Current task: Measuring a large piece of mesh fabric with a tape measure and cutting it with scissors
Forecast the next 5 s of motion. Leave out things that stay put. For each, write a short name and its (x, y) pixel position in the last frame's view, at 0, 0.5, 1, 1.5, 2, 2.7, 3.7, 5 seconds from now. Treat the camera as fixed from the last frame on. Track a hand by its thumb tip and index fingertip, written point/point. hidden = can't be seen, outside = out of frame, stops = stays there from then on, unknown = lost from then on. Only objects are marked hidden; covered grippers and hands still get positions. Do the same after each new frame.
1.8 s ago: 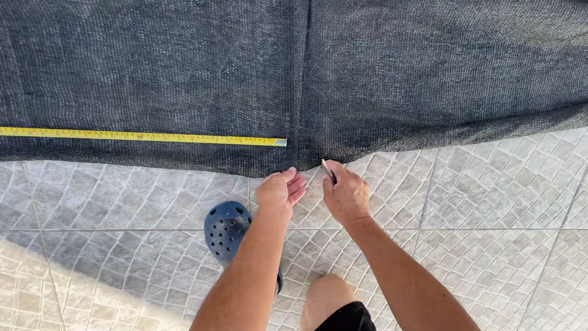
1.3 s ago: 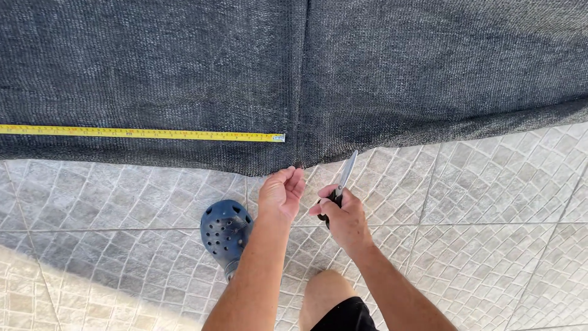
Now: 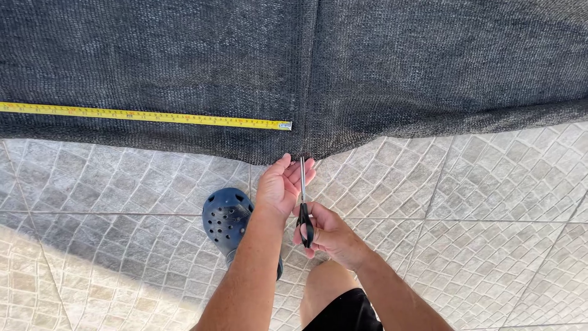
black-handled scissors: (304, 204) (303, 202) (303, 188) (302, 182) (303, 181) (304, 176) (302, 168) (305, 152)
large dark mesh fabric: (300, 72) (299, 72) (300, 74) (298, 76) (298, 77) (296, 76) (292, 76) (287, 78)
right hand: (297, 226)/(292, 216) (296, 223)/(292, 214) (297, 207)/(294, 197) (294, 201)/(293, 189) (295, 201)/(294, 191) (295, 194)/(295, 185) (294, 187)/(294, 178) (295, 170)/(297, 162)

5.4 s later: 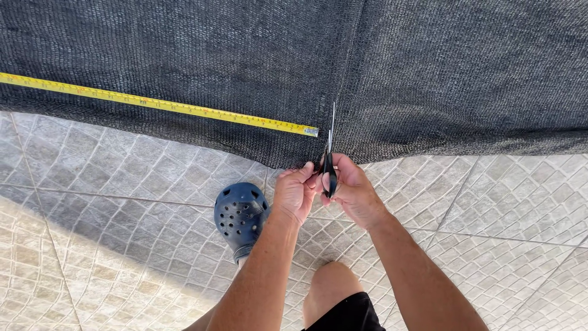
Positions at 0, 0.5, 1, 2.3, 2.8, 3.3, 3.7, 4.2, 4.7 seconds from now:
black-handled scissors: (329, 153) (331, 146) (331, 140) (331, 156) (332, 151) (333, 136) (333, 136) (334, 135) (334, 132)
left hand: (313, 164)/(307, 173) (312, 162)/(306, 172) (312, 162)/(310, 170) (315, 153)/(306, 169) (316, 151)/(311, 169) (311, 157)/(307, 171) stops
right hand: (319, 173)/(319, 162) (321, 167)/(321, 156) (322, 162)/(320, 149) (328, 174)/(319, 167) (328, 169)/(320, 161) (326, 154)/(323, 145) (326, 156)/(324, 145) stops

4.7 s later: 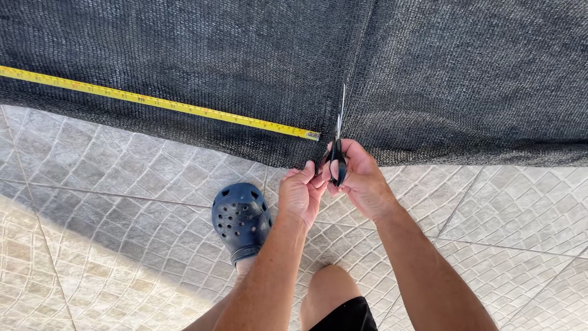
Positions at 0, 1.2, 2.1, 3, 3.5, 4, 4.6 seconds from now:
black-handled scissors: (338, 138) (340, 124) (342, 115) (344, 101) (347, 91) (349, 82) (352, 72)
right hand: (329, 161)/(329, 147) (329, 149)/(330, 135) (333, 138)/(332, 127) (337, 125)/(334, 115) (341, 114)/(337, 105) (341, 105)/(339, 96) (343, 96)/(341, 87)

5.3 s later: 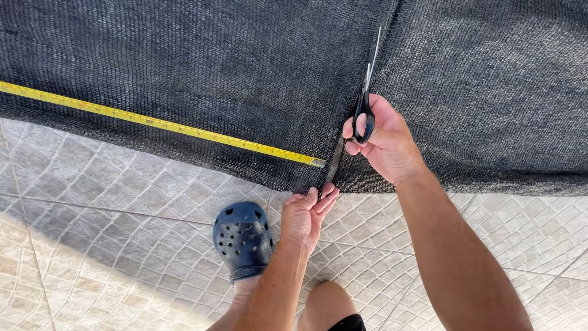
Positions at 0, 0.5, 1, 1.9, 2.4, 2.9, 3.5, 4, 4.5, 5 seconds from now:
black-handled scissors: (366, 90) (371, 79) (375, 69) (381, 51) (383, 42) (386, 30) (386, 18) (382, 19) (386, 15) (368, 54)
large dark mesh fabric: (312, 90) (312, 89) (313, 89) (314, 88) (314, 87) (313, 87) (310, 85) (302, 58) stops
left hand: (317, 188)/(313, 197) (316, 188)/(315, 195) (316, 189)/(319, 191) (317, 190)/(321, 187) (317, 190)/(321, 188) (316, 192)/(320, 192) (316, 193)/(320, 197) (362, 66)/(332, 84) outside outside
right hand: (355, 114)/(351, 103) (362, 104)/(357, 93) (368, 95)/(362, 85) (372, 76)/(366, 68) (374, 69)/(368, 61) (370, 71)/(377, 51) (369, 60)/(375, 39) (376, 44)/(369, 36) (381, 40)/(362, 39) (354, 78)/(349, 62)

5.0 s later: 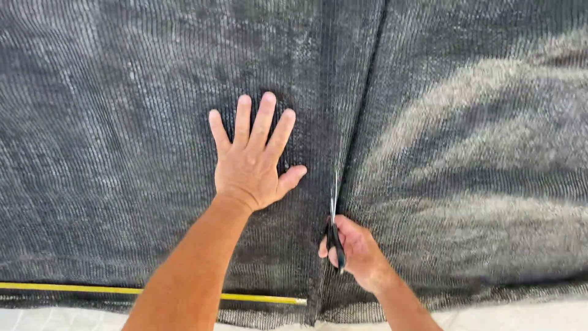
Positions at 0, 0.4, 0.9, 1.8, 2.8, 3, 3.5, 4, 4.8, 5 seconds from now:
black-handled scissors: (333, 222) (330, 222) (329, 222) (329, 221) (333, 209) (334, 207) (330, 219) stops
right hand: (322, 248)/(317, 230) (328, 254)/(316, 230) (325, 256)/(314, 236) (323, 254)/(312, 232) (325, 233)/(318, 216) (328, 227)/(318, 214) (321, 249)/(317, 232) (321, 253)/(314, 235) stops

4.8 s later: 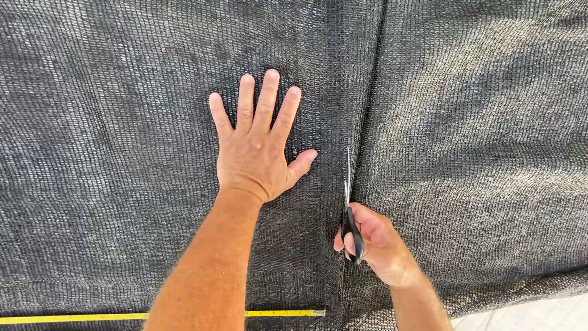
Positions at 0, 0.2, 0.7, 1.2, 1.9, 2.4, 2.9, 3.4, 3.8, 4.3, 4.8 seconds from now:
black-handled scissors: (347, 206) (347, 206) (346, 206) (347, 202) (345, 201) (346, 201) (348, 192) (348, 186) (348, 185) (348, 178) (347, 171)
left hand: (315, 154)/(295, 88) (316, 155)/(294, 88) (314, 156)/(294, 89) (314, 156)/(295, 89) (314, 156)/(294, 88) (314, 156)/(294, 88) (314, 156)/(294, 88) (322, 162)/(293, 87) (327, 170)/(292, 88) (328, 173)/(292, 88) (326, 179)/(293, 90)
right hand: (344, 239)/(334, 230) (343, 238)/(335, 231) (339, 239)/(335, 231) (346, 237)/(334, 230) (344, 236)/(332, 224) (339, 233)/(335, 229) (341, 224)/(338, 220) (346, 220)/(336, 212) (341, 218)/(334, 208) (343, 211)/(332, 199) (346, 205)/(335, 197)

